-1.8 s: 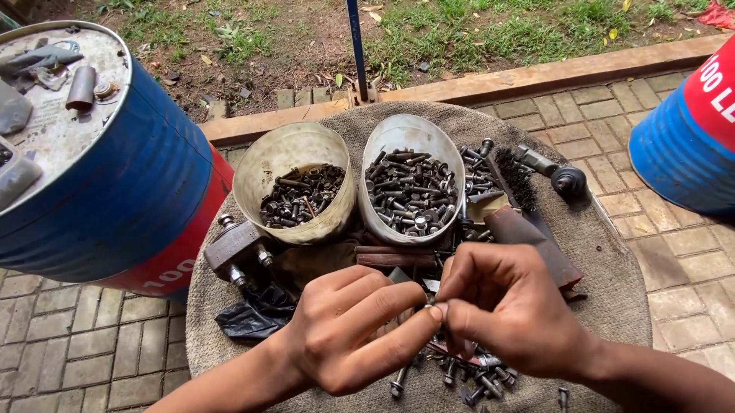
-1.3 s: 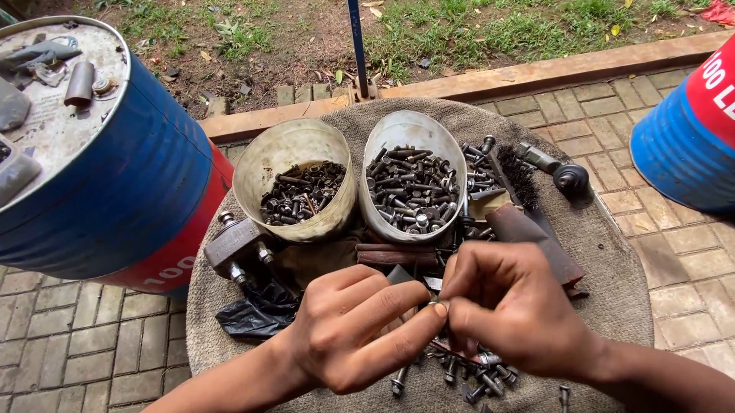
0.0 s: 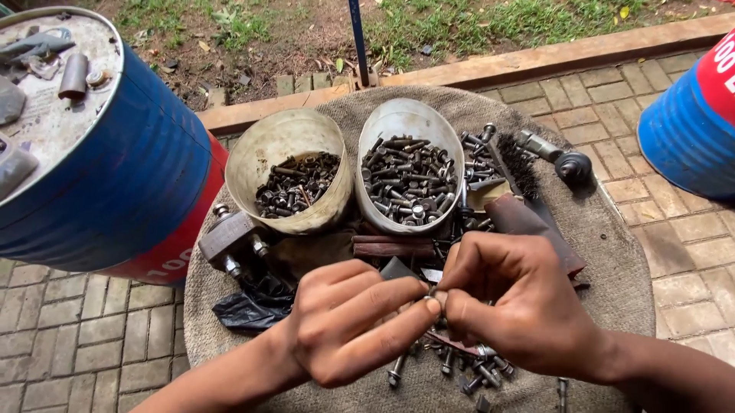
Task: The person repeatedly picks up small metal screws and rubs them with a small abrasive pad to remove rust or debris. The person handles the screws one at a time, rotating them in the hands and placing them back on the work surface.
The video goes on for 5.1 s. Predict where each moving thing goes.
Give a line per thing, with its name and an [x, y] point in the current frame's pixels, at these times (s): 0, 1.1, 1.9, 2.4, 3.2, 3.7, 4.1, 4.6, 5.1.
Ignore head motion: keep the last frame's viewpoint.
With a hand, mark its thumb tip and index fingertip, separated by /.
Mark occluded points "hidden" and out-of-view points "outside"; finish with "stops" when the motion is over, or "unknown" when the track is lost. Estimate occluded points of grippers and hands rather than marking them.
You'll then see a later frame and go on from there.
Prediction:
small dark piece of sandpaper: [435, 294] [436, 297] [439, 291] [437, 288] [429, 304] [434, 310] [439, 299] stops
left hand: [418, 320]/[435, 299] [412, 320]/[430, 300] [410, 312]/[430, 290] [408, 319]/[432, 294] [413, 322]/[430, 314] [403, 316]/[415, 306] [414, 331]/[432, 309] stops
right hand: [429, 299]/[455, 300] [427, 306]/[454, 307] [429, 294]/[451, 295] [433, 291]/[457, 290] [424, 316]/[423, 292] [436, 315]/[436, 277] [428, 309]/[459, 294] [429, 312]/[474, 291] [432, 305]/[481, 280]

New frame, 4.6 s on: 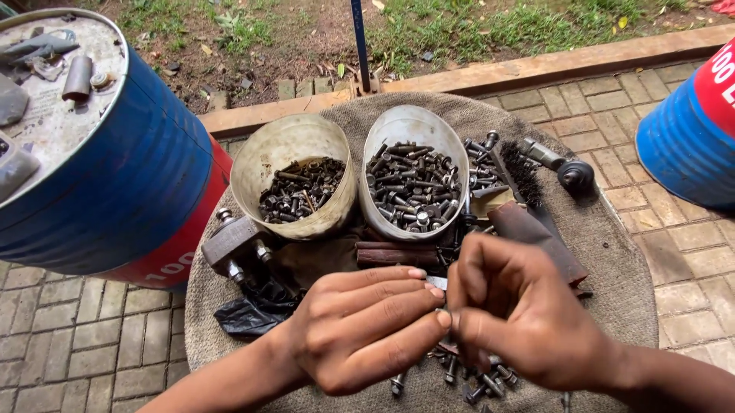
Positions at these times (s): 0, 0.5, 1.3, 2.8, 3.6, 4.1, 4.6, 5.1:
small dark piece of sandpaper: [449, 313] [449, 308] [449, 308] [447, 305] [449, 297] [446, 304] [443, 311] [440, 318]
left hand: [426, 342]/[443, 320] [426, 338]/[446, 316] [424, 336]/[441, 315] [418, 336]/[442, 312] [416, 336]/[445, 311] [417, 325]/[434, 304] [415, 325]/[431, 302] [421, 336]/[440, 301]
right hand: [437, 320]/[483, 299] [441, 313]/[490, 288] [439, 314]/[487, 289] [437, 307]/[488, 286] [447, 300]/[492, 280] [438, 314]/[482, 288] [443, 301]/[488, 277] [436, 307]/[482, 286]

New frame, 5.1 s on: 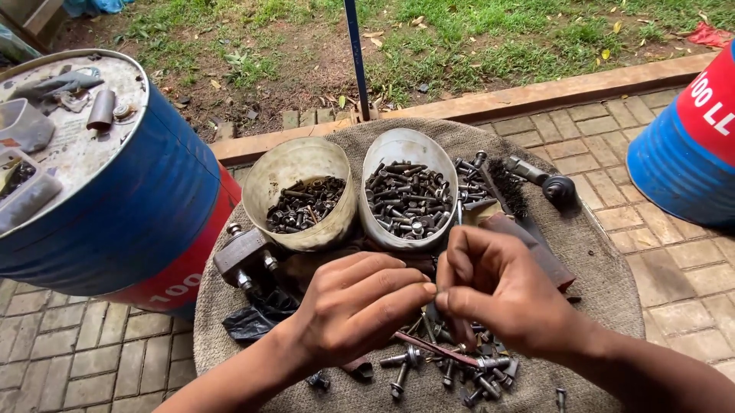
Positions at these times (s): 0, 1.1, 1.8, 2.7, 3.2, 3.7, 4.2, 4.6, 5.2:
left hand: [414, 315]/[430, 288] [414, 314]/[437, 294] [418, 313]/[437, 298] [412, 310]/[430, 293] [412, 302]/[427, 288] stops
right hand: [430, 301]/[470, 279] [434, 313]/[470, 293] [436, 298]/[477, 284] [439, 287]/[483, 273] [434, 291]/[474, 277] [439, 282]/[475, 270] [433, 291]/[470, 281] [423, 297]/[459, 287] [424, 305]/[465, 296]

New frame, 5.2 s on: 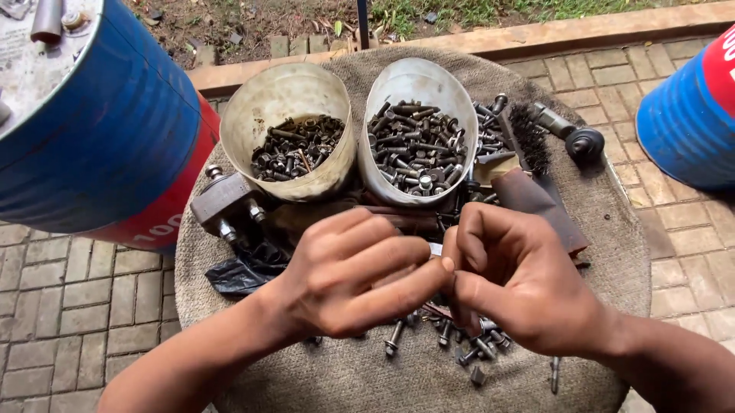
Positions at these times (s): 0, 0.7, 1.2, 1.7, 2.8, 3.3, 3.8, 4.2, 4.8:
left hand: [429, 273]/[444, 264] [432, 279]/[446, 270] [422, 289]/[456, 274] [429, 293]/[448, 281] [429, 291]/[451, 279] [419, 293]/[457, 294] [433, 298]/[450, 291] [435, 315]/[450, 299] [426, 287]/[454, 277]
right hand: [439, 277]/[486, 270] [445, 271]/[497, 265] [445, 270]/[505, 263] [446, 292]/[499, 281] [443, 289]/[498, 278] [462, 277]/[443, 272] [430, 298]/[440, 279] [432, 293]/[445, 284] [447, 291]/[451, 282]

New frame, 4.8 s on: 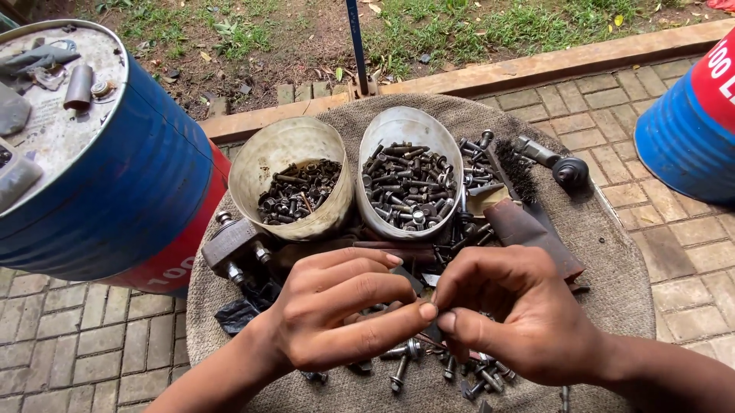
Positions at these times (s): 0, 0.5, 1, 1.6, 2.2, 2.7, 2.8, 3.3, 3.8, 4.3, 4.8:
small metal screw: [431, 317] [431, 313] [433, 326] hidden hidden hidden hidden hidden hidden hidden [410, 284]
small dark piece of sandpaper: [434, 329] [445, 315] [442, 300] [427, 302] [436, 310] [436, 295] [435, 291] [439, 301] [438, 288] [442, 296] [452, 281]
left hand: [408, 320]/[433, 309] [416, 320]/[442, 320] [417, 331]/[445, 334] [390, 314]/[418, 287] [407, 317]/[431, 292] [415, 316]/[433, 298] [410, 312]/[431, 296] [413, 311]/[427, 295] [416, 323]/[438, 303] [413, 316]/[432, 291] [413, 284]/[412, 267]
right hand: [434, 322]/[438, 314] [429, 318]/[461, 295] [440, 294]/[460, 282] [425, 318]/[430, 308] [439, 311]/[435, 306] [438, 303]/[433, 291] [437, 300]/[433, 286] [439, 301]/[437, 298] [435, 290]/[451, 277] [440, 303]/[452, 301] [459, 297]/[469, 254]

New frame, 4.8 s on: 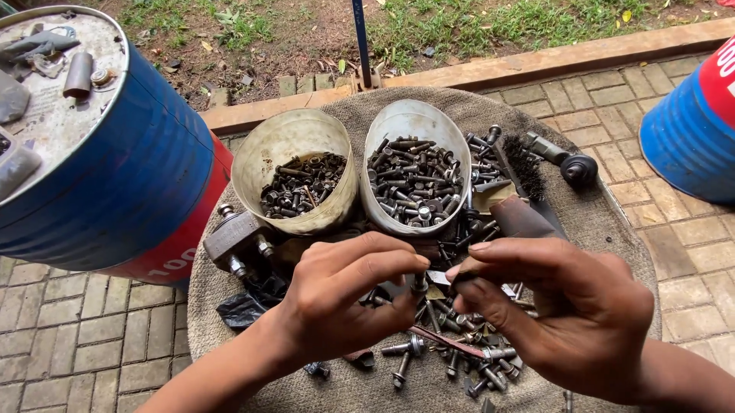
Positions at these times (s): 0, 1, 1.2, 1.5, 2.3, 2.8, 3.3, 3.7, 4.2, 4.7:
small metal screw: [419, 281] hidden hidden hidden hidden hidden [438, 304] [433, 294] stops
small dark piece of sandpaper: [462, 279] [425, 306] [428, 297] [424, 309] [444, 320] [445, 318] [444, 312] [439, 300] stops
left hand: [422, 281]/[421, 264] [413, 304]/[417, 281] [414, 303]/[419, 283] [416, 305]/[418, 283] [422, 329]/[428, 314] [419, 331]/[444, 320] [411, 329]/[430, 301] [422, 311]/[441, 301] [412, 297]/[431, 283] [413, 305]/[432, 291]
right hand: [469, 295]/[480, 251] [442, 337]/[430, 311] [440, 327]/[433, 305] [443, 350]/[431, 327] [459, 324]/[453, 314] [425, 332]/[439, 313] [449, 319]/[445, 307] [438, 313]/[437, 299] [444, 313]/[430, 283] [451, 316]/[444, 302]

